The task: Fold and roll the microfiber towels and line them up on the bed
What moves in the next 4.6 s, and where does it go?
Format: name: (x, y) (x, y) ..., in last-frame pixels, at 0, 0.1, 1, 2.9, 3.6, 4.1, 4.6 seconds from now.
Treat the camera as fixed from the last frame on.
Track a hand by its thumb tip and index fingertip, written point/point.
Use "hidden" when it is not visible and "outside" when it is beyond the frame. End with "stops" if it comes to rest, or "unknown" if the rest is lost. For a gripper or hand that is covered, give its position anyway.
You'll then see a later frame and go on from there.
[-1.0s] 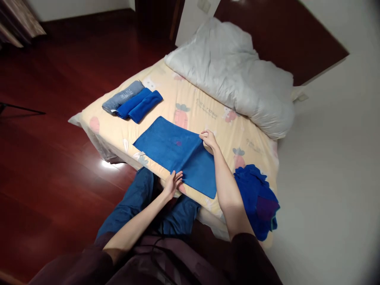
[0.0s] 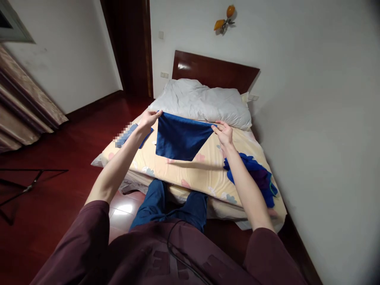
teal-blue microfiber towel: (182, 137) (182, 137) (185, 165) stops
left hand: (165, 109)/(161, 116) (165, 111)/(161, 119) (176, 132)/(169, 136) (171, 157)/(170, 159) (172, 147)/(172, 148) stops
right hand: (211, 125)/(215, 123) (211, 128)/(216, 126) (211, 145)/(218, 146) (197, 164)/(201, 164) (199, 153)/(199, 154) (198, 152)/(197, 152) (195, 152)/(199, 153)

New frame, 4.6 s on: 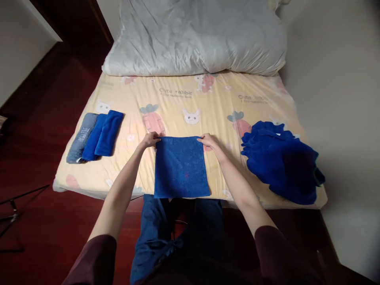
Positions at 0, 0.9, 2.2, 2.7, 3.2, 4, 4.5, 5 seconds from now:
teal-blue microfiber towel: (181, 167) (181, 158) (180, 163) (180, 166) (181, 173) (182, 175) (182, 172) (182, 170)
left hand: (160, 140)/(158, 139) (175, 141)/(172, 132) (155, 187)/(156, 183) (158, 190)/(157, 189) (155, 194)/(154, 192) (156, 195)/(157, 194) (157, 187)/(157, 185) (156, 184)/(156, 182)
right hand: (194, 140)/(200, 139) (186, 142)/(187, 134) (204, 185)/(204, 183) (203, 184)/(204, 188) unknown

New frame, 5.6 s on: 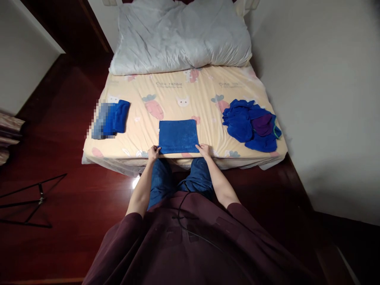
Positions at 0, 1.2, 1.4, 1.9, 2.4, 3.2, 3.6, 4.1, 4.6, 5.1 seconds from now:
left hand: (160, 147)/(159, 148) (162, 155)/(166, 146) (162, 152)/(167, 145) (158, 158)/(164, 153) (157, 154)/(160, 151) (157, 151)/(158, 152) (157, 151)/(157, 153) (164, 155)/(166, 147) (162, 153)/(167, 144) (161, 154)/(167, 147)
right hand: (195, 144)/(197, 147) (194, 152)/(190, 146) (193, 149)/(188, 146) (200, 155)/(194, 150) (199, 152)/(197, 151) (197, 148)/(199, 152) (198, 149)/(199, 153) (194, 152)/(191, 146) (195, 152)/(190, 145) (197, 152)/(191, 147)

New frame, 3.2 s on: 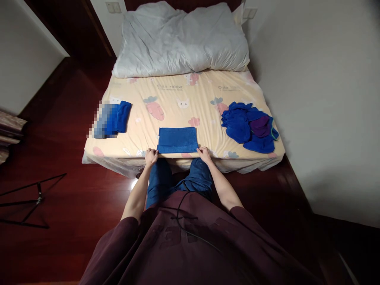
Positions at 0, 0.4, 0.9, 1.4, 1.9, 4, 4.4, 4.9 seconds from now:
left hand: (157, 150)/(158, 152) (157, 151)/(157, 152) (164, 154)/(166, 147) (162, 153)/(167, 144) (161, 154)/(167, 147) (158, 149)/(157, 148) (159, 149)/(160, 149) (160, 149)/(157, 147)
right hand: (197, 148)/(198, 152) (197, 150)/(198, 153) (193, 152)/(191, 146) (194, 152)/(190, 145) (196, 152)/(190, 147) (196, 148)/(197, 151) (196, 148)/(199, 150) (196, 148)/(199, 147)

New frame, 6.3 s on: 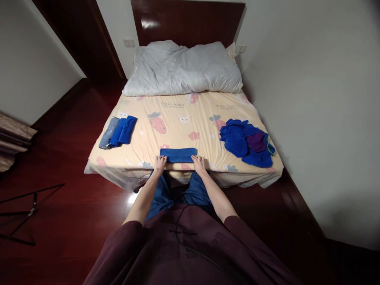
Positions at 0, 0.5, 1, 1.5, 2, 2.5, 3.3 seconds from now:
left hand: (165, 161)/(169, 158) (161, 164)/(163, 160) (161, 160)/(160, 160) (160, 160)/(160, 161) (160, 160)/(159, 161) (160, 159)/(155, 159) (171, 164)/(168, 154)
right hand: (195, 162)/(189, 156) (195, 163)/(194, 159) (194, 159)/(196, 162) (195, 158)/(198, 162) (195, 157)/(196, 162) (195, 157)/(198, 161) (182, 161)/(183, 154)

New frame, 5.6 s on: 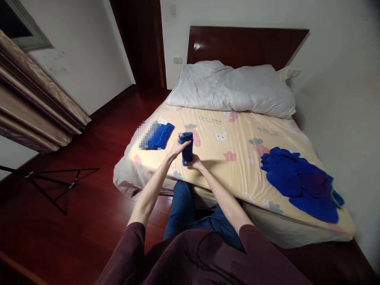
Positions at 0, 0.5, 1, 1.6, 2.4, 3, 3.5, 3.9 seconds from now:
teal-blue microfiber towel: (187, 148) (172, 137) (173, 138) (172, 133) stops
royal blue microfiber towel: (283, 173) (283, 173) (283, 173) (283, 173) (283, 173) (281, 164) (298, 150) outside
left hand: (191, 141)/(190, 140) (177, 132)/(173, 130) (176, 134)/(173, 131) (178, 145)/(177, 136) (191, 200)/(193, 197) (194, 200)/(198, 200) stops
right hand: (185, 162)/(187, 156) (165, 144)/(169, 140) unknown

